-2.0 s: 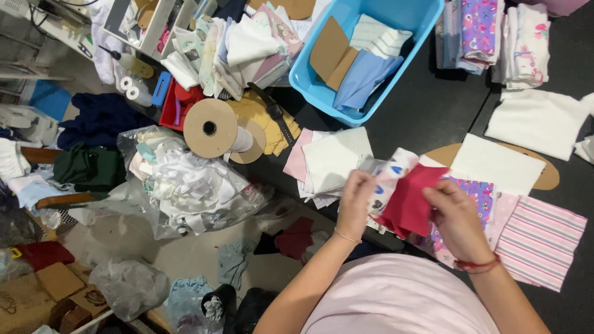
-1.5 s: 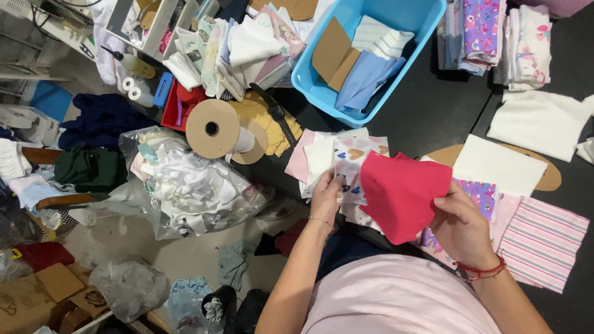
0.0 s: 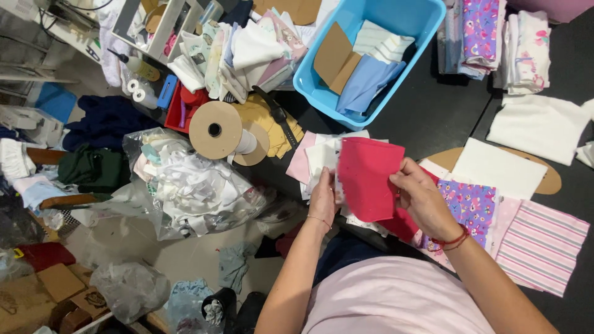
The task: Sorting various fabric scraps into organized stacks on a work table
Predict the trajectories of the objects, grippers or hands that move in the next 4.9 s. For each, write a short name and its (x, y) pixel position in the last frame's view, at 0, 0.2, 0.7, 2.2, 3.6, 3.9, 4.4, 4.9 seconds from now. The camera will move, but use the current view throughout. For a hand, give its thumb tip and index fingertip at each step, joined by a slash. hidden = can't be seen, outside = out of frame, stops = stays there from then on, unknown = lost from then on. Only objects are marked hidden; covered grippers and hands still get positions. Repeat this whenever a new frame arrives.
heart-print fabric square: (339, 181) (358, 181) (424, 179) (516, 220) (491, 216) (489, 213) (499, 211) (408, 163)
plain red fabric square: (369, 178) (365, 175) (465, 174) hidden hidden hidden hidden hidden
pink dinosaur-print fabric: (298, 158) (298, 158) (298, 158) (298, 158) (326, 165) (327, 165) (330, 165) (343, 151)
left hand: (328, 164)/(342, 165) (323, 164)/(341, 165) (422, 225)/(432, 212) (386, 173)/(380, 156) (299, 162)/(293, 161) (299, 149)/(298, 147) (300, 148)/(301, 147) (322, 159)/(329, 158)
right hand: (391, 175)/(390, 172) (391, 176)/(397, 167) (435, 181)/(433, 184) (535, 213)/(541, 200) (509, 211)/(512, 203) (506, 209)/(510, 198) (514, 207)/(518, 199) (444, 192)/(465, 154)

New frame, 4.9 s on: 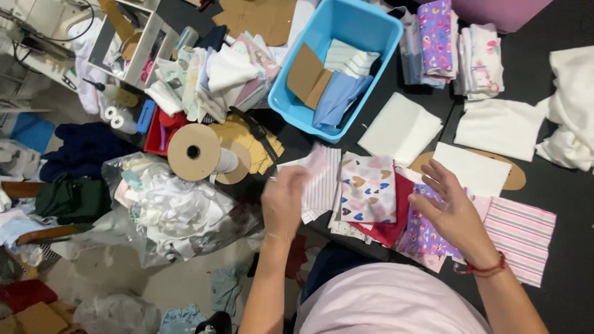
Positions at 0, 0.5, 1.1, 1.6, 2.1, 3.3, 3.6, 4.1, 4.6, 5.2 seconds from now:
pink dinosaur-print fabric: (314, 167) (410, 216) (402, 217) (406, 222) (401, 204) (477, 196) (450, 252) (458, 216) (464, 205) (457, 235)
left hand: (296, 176)/(305, 173) (408, 205)/(396, 192) (403, 204)/(398, 203) (402, 208)/(400, 207) (347, 179)/(356, 178) (448, 189)/(458, 184) (445, 275)/(450, 268) (431, 200)/(429, 196) (436, 195)/(441, 183) (444, 222)/(442, 220)
right hand: (414, 198)/(430, 160) (417, 214)/(416, 210) (403, 227)/(402, 201) (409, 214)/(409, 207) (453, 204)/(451, 196) (511, 178)/(496, 176) (476, 250)/(459, 249) (499, 217)/(502, 203) (505, 217)/(509, 208) (487, 252)/(484, 247)

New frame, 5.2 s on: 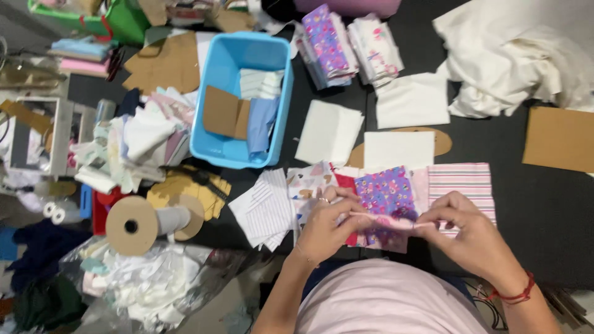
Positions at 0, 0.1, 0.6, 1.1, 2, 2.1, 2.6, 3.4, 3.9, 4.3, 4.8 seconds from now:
pink dinosaur-print fabric: (390, 223) (395, 228) (525, 177) (483, 209) (481, 207) (479, 206) (492, 194) (473, 189) (487, 182) hidden hidden
purple patterned fabric square: (385, 194) (385, 194) (385, 194) (385, 194) (363, 201) stops
pink striped fabric square: (461, 187) (461, 187) (461, 187) (461, 187) (461, 187) (461, 187) (461, 187) (450, 189) (481, 205) (567, 194) (470, 203)
left hand: (367, 219)/(367, 217) (373, 217)/(374, 215) (357, 212)/(364, 206) (361, 218)/(361, 206) (347, 199)/(337, 199) (342, 193)/(338, 197) (335, 193)/(334, 196) (338, 193)/(337, 198) (339, 191)/(338, 200) (341, 191)/(338, 200) (335, 194)/(323, 182)
right hand: (418, 230)/(416, 226) (436, 237)/(436, 239) (517, 218)/(498, 196) (512, 218)/(517, 214) (506, 204)/(519, 189) (499, 196)/(517, 186) (460, 205)/(465, 207) (424, 209)/(443, 202) (475, 205)/(472, 202) (550, 194)/(557, 182) (471, 208)/(492, 200)

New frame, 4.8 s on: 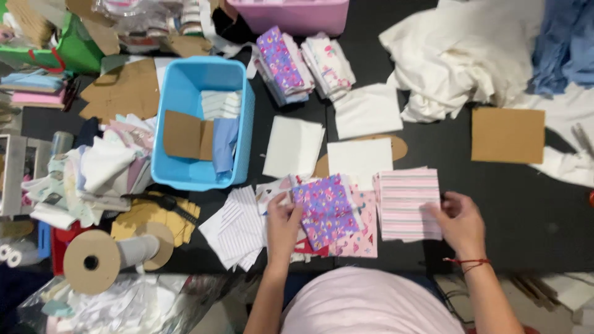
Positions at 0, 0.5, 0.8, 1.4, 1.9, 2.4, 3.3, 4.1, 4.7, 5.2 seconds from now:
heart-print fabric square: (272, 193) (272, 193) (272, 193) (272, 193) (272, 193) (272, 193) (272, 218) (253, 224) (234, 224) (234, 227)
purple patterned fabric square: (326, 211) (314, 205) (314, 205) (314, 205) (314, 205) (336, 206) (349, 228) (361, 226) stops
pale pink animal-print fabric: (377, 204) (351, 215) (368, 220) (347, 81) (333, 68) stops
red dotted fabric square: (311, 248) (311, 248) (311, 248) (311, 248) (311, 248) (311, 248) (311, 248) (282, 241) (252, 237) (252, 237)
left hand: (299, 206)/(287, 195) (359, 217)/(359, 198) (372, 222)/(371, 193) (298, 201)/(288, 179) (278, 220)/(276, 209) (342, 234)/(338, 203) (268, 237)/(253, 230) (247, 245)/(230, 219) (254, 257)/(264, 247) (316, 246)/(308, 228)
right hand: (428, 206)/(446, 197) (380, 220)/(372, 209) (386, 209)/(376, 200) (338, 68)/(337, 50) (323, 68)/(328, 57) (349, 214)/(345, 202) (350, 218)/(351, 206) (364, 216)/(364, 204) stops

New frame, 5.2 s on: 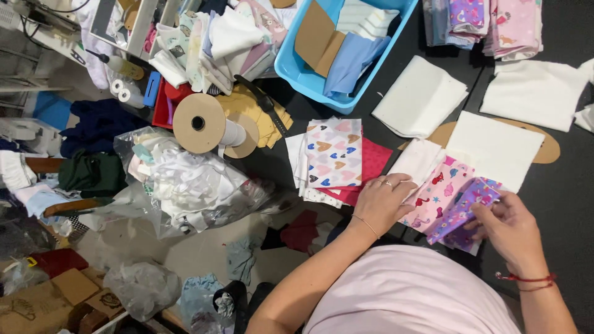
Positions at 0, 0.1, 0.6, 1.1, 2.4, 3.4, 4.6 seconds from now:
purple patterned fabric square: (465, 212) (464, 211) (461, 212) (464, 211) (463, 212) (462, 210) (455, 204)
white faint-patterned fabric: (416, 164) (416, 164) (416, 164) (416, 164) (416, 164) (388, 154) (391, 151)
left hand: (410, 209)/(413, 188) (416, 206)/(407, 184) (342, 170)/(340, 173) (278, 157)/(288, 148) (361, 193)/(362, 179) (364, 172)/(362, 162) (421, 205)/(437, 181)

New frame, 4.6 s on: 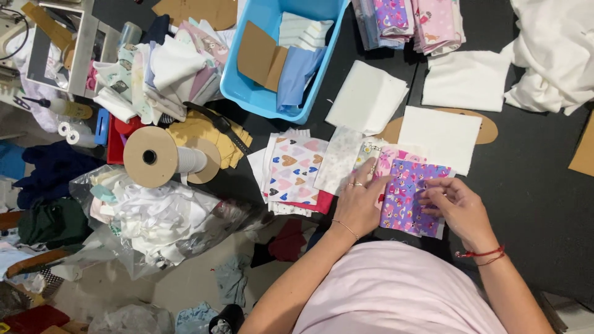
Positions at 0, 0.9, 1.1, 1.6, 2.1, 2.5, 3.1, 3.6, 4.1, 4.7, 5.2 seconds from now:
purple patterned fabric square: (413, 196) (423, 188) (424, 191) (410, 187) (428, 183) (437, 169) hidden hidden hidden hidden hidden
pink dinosaur-print fabric square: (405, 157) (405, 157) (405, 157) (379, 173) (404, 195) (425, 182) (454, 222) (430, 223) (455, 225) (495, 228) (499, 241)
pink fabric with magenta figures: (385, 161) (385, 161) (385, 161) (385, 161) (385, 161) (416, 191) (451, 206) (422, 208) (456, 211) (459, 209) (476, 217)
cream bear-print fabric: (361, 180) (361, 180) (361, 180) (361, 180) (361, 180) (361, 180) (388, 186) (384, 184) (386, 184) (386, 184) (406, 181)
left hand: (380, 203)/(389, 177) (367, 188)/(365, 175) (369, 187)/(366, 176) (369, 185)/(365, 176) (372, 184)/(374, 176) (413, 219)/(417, 188) (369, 198)/(357, 181) (363, 186)/(359, 183) (362, 180)/(362, 178) (364, 189)/(356, 177) (399, 206)/(393, 205)
right hand: (431, 190)/(426, 184) (408, 190)/(412, 193) (411, 190)/(413, 192) (380, 189)/(394, 193) (409, 196)/(411, 189) (412, 185)/(421, 190) (457, 189)/(459, 181) (430, 188)/(432, 189) (461, 191)/(460, 183) (481, 197)/(480, 182) (488, 204)/(486, 208)

